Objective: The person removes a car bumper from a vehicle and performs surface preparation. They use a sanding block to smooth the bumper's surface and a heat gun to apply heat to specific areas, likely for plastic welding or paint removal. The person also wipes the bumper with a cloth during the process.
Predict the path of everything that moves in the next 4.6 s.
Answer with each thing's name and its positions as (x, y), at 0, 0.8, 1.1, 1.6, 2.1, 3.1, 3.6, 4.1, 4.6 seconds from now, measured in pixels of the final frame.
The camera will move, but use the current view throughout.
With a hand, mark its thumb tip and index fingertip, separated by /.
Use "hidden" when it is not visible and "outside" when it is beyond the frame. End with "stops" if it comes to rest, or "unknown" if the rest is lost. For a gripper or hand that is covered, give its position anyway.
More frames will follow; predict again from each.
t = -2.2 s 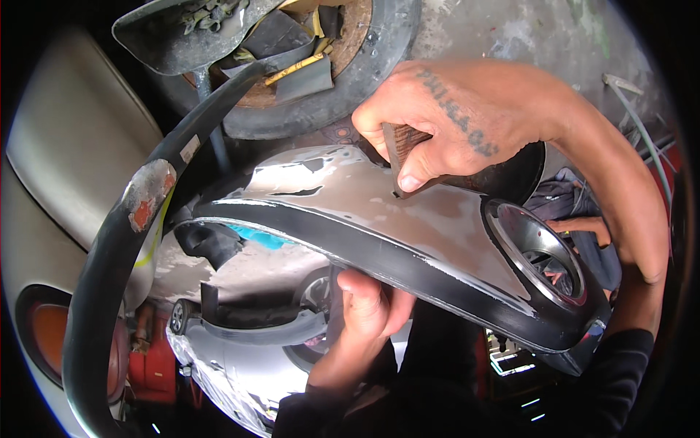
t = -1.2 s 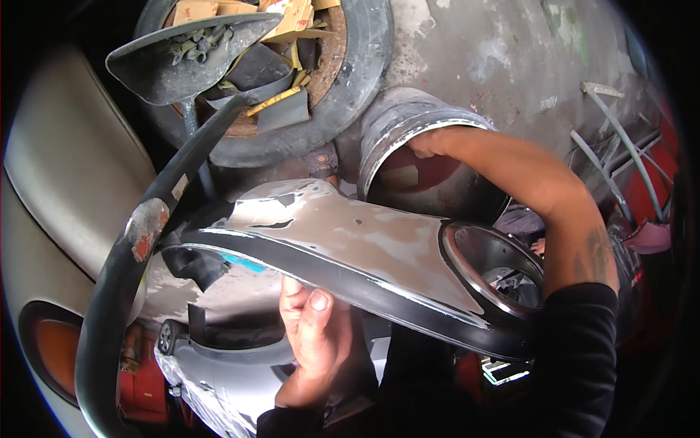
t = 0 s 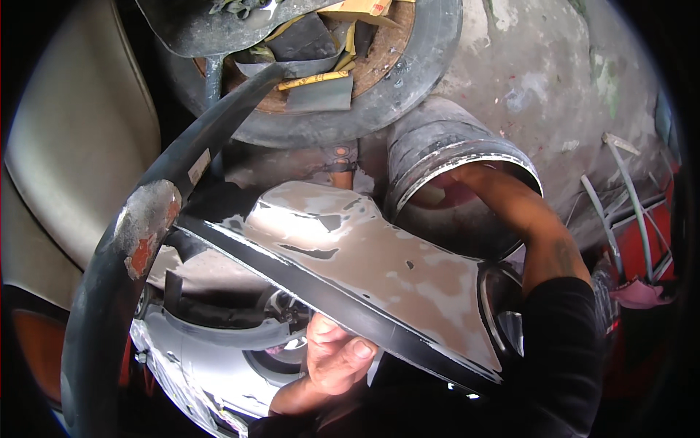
wooden sanding block: hidden hidden hidden hidden hidden (565, 178) (627, 227) (651, 195) hidden
black car bumper with sanded patches: (355, 279) (355, 279) (353, 281) (355, 279) (377, 280) (327, 256) stops
left hand: (368, 352)/(359, 311) (369, 350)/(367, 316) (364, 352)/(364, 319) (361, 359)/(358, 317) (360, 332)/(354, 298) (338, 328)/(339, 320) (321, 332)/(325, 326) (310, 340)/(300, 339) (276, 340)/(276, 339)
right hand: (448, 166)/(448, 163) (448, 172)/(448, 169) (449, 173)/(449, 170) (447, 180)/(447, 177) (446, 181)/(431, 171) (568, 192)/(558, 164) (609, 246)/(623, 206) (645, 206)/(652, 172) (668, 192)/(667, 167)

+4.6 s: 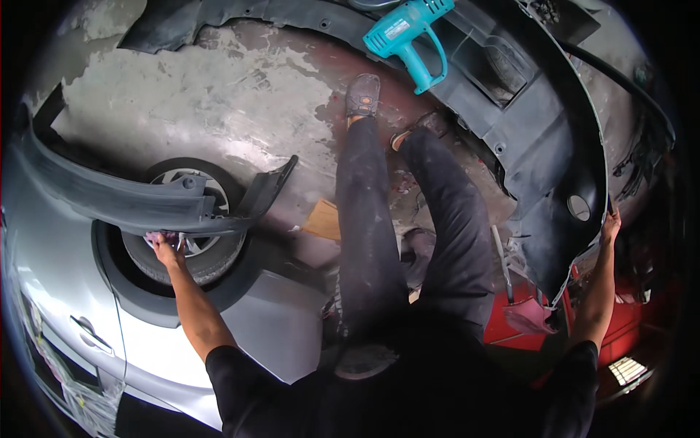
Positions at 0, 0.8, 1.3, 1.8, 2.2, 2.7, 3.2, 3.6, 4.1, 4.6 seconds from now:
wooden sanding block: (610, 206) (595, 204) (592, 226) (548, 237) (548, 233) (578, 230) (597, 237) (587, 210) (591, 201) (593, 173)
pink cloth: (162, 238) (309, 195) (614, 202) hidden hidden hidden (627, 179) (630, 213) (571, 259) (562, 195)
left hand: (157, 234)/(154, 235) (289, 208)/(287, 188) (618, 212)/(618, 202) (509, 136)/(503, 135) (510, 154)/(505, 153) (584, 185)/(583, 178) (628, 179)/(624, 176) (635, 200)/(632, 197) (563, 256)/(559, 253) (554, 184)/(551, 183)
right hand: (606, 206)/(607, 198) (591, 207)/(597, 198) (593, 229)/(593, 219) (550, 242)/(549, 235) (551, 236)/(549, 232) (582, 231)/(580, 223) (602, 235)/(602, 227) (592, 208)/(591, 199) (593, 197)/(594, 188) (593, 172)/(591, 162)

